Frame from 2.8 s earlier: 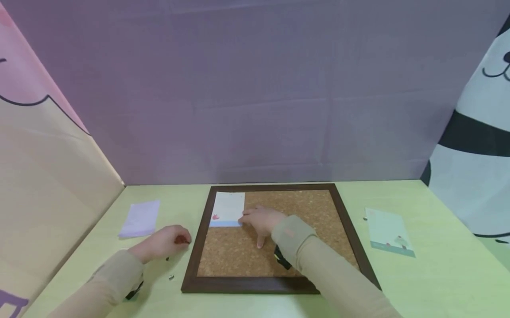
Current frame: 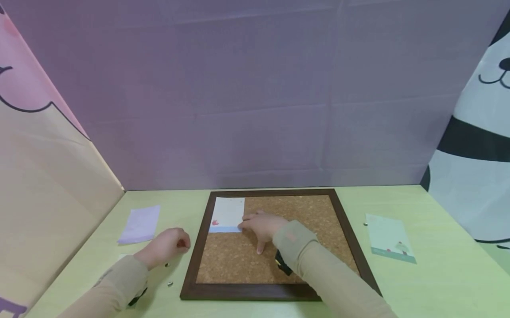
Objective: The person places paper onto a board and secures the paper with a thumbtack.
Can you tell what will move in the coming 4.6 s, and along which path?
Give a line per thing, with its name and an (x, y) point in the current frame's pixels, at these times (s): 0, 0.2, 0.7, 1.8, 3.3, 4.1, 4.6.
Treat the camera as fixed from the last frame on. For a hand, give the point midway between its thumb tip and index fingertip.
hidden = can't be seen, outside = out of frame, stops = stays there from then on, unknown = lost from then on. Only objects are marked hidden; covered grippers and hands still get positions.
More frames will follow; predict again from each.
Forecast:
small metal thumbtack: (188, 247) (188, 248) (188, 246) (192, 229) (208, 207) (221, 186) (227, 185)
left hand: (189, 250) (189, 250) (188, 247) (194, 232) (210, 208) (224, 188) (228, 186)

